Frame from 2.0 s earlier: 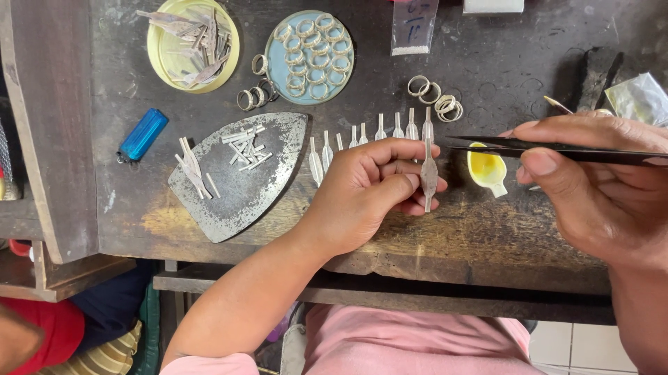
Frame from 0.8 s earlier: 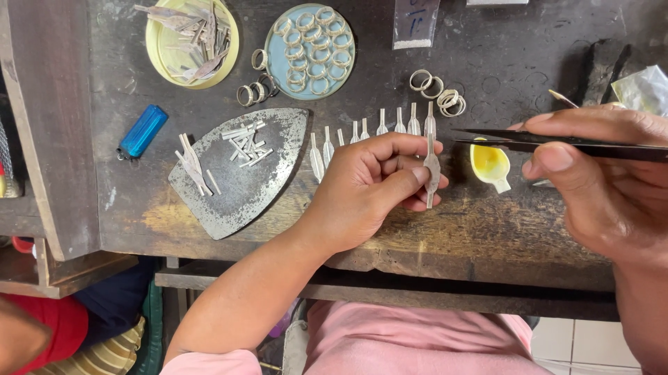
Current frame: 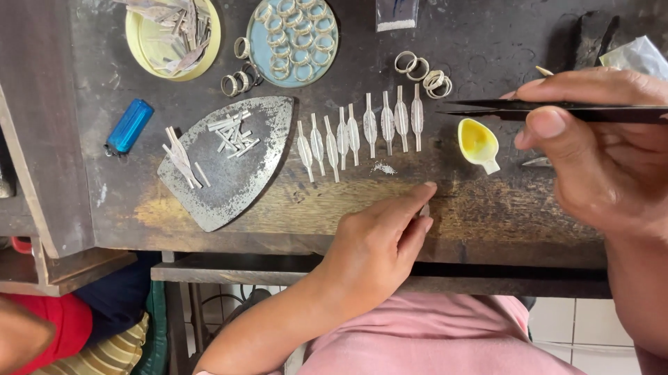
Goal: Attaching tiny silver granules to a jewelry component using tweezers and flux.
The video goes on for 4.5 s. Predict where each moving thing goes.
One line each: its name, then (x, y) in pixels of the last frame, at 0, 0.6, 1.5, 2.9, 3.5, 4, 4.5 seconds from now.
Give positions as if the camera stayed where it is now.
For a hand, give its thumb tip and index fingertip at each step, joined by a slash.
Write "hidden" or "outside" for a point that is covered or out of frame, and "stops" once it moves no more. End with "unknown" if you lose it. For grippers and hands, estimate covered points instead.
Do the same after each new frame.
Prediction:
black metal tweezers: (564, 110) (574, 129) hidden hidden hidden (542, 144) (352, 94)
leaf-shaped silver ring blank: (425, 210) (409, 208) stops
left hand: (427, 223)/(431, 189) (483, 293)/(404, 314) (390, 210)/(354, 241) (356, 141)/(353, 144) (413, 237)/(394, 248) (390, 216)/(391, 223) (376, 261)/(373, 246)
right hand: (538, 110)/(529, 89) (533, 127)/(526, 110) unknown

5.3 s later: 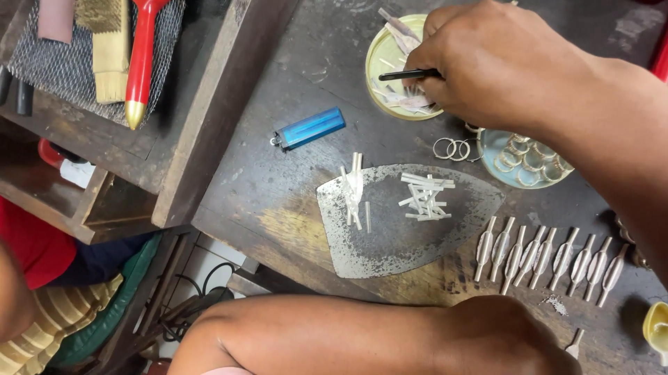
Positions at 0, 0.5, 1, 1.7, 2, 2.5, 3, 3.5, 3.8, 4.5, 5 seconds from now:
black metal tweezers: (415, 74) (424, 192) (408, 196) outside outside outside outside stops
leaf-shaped silver ring blank: (573, 350) (573, 350) (573, 350) (573, 350) (568, 357) (573, 359) (577, 361) (580, 362) (570, 356) stops
right hand: (433, 87)/(424, 85) (445, 193)/(456, 198) (469, 194)/(458, 196) outside outside outside outside outside outside outside outside

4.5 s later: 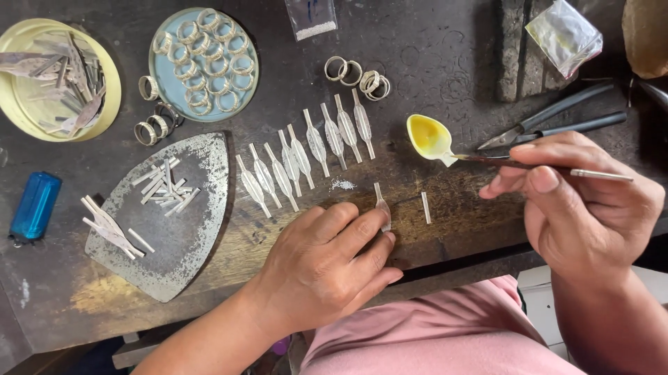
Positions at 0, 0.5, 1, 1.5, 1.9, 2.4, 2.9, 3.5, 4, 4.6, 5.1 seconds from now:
thin flux brush: (538, 167) (511, 151) (510, 148) (505, 149) (513, 147) (484, 203) (469, 200) (462, 200) (461, 206) (460, 202) (463, 220)
left hand: (405, 270)/(386, 236) (405, 269)/(385, 237) (404, 269)/(377, 244) (404, 269)/(375, 246) (403, 269)/(376, 244) (397, 278)/(381, 241) (370, 307)/(382, 248) (371, 302)/(382, 242) (373, 301)/(381, 241) (368, 303)/(382, 241) (376, 303)/(384, 242)
right hand: (534, 170)/(523, 152) (498, 144)/(505, 139) (501, 141)/(505, 137) (495, 145)/(500, 142) (505, 139)/(506, 141) (477, 203)/(475, 199) (452, 202)/(454, 199) (443, 203)/(445, 200) (444, 208)/(442, 204) (444, 206)/(443, 200) (452, 221)/(452, 215)

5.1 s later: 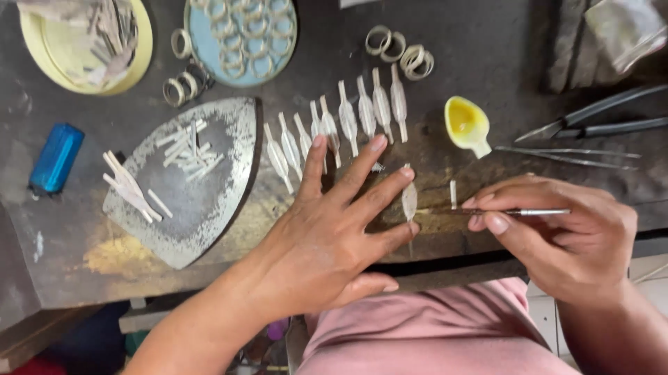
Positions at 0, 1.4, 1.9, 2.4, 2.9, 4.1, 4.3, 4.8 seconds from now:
thin flux brush: (495, 211) (518, 200) (488, 198) (490, 211) (557, 136) (515, 207) (500, 206) (488, 213)
right hand: (487, 210)/(487, 203) (514, 204)/(512, 190) (478, 202)/(477, 190) (479, 209)/(472, 202) (550, 130)/(550, 126) (509, 216)/(509, 197) (491, 213)/(488, 196) (478, 215)/(473, 202)

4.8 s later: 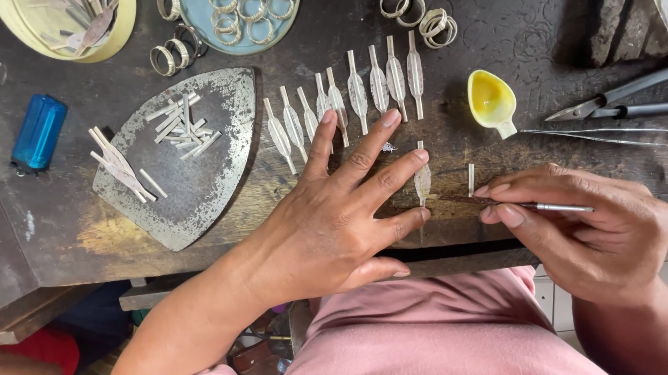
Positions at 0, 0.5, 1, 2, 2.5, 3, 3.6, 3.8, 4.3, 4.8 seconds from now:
thin flux brush: (511, 204) (512, 204) (513, 184) (570, 134) (573, 158) (508, 177) (512, 180) (508, 187) (512, 183) (510, 181)
right hand: (499, 205)/(495, 192) (499, 202)/(491, 191) (501, 183)/(500, 173) (575, 122)/(579, 117) (576, 163)/(565, 149) (495, 173)/(492, 167) (499, 177)/(497, 166) (496, 185)/(492, 176) (498, 180)/(496, 173) (498, 178)/(495, 170)

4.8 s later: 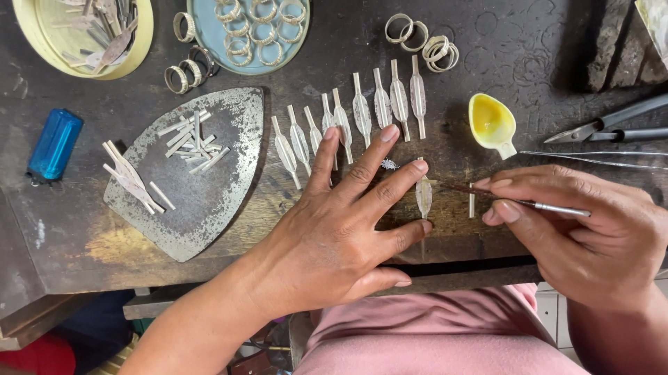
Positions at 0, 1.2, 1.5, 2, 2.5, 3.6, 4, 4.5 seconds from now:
black metal tweezers: (597, 157) (597, 157) (597, 157) (597, 157) (597, 157) (664, 222) (607, 267) (545, 299)
thin flux brush: (511, 199) (537, 211) (515, 214) (522, 214) outside (594, 69) stops
left hand: (405, 282)/(422, 225) (407, 284)/(423, 227) (405, 284)/(424, 226) (407, 283)/(421, 226) (441, 294)/(398, 268) (437, 287)/(388, 276) (439, 274)/(405, 256) (438, 291)/(399, 271)
right hand: (499, 199)/(497, 190) (526, 215)/(516, 203) (502, 216)/(498, 211) (510, 215)/(507, 209) (642, 113)/(664, 69) (631, 224)/(635, 198) (571, 248)/(576, 231) (518, 260)/(519, 248)

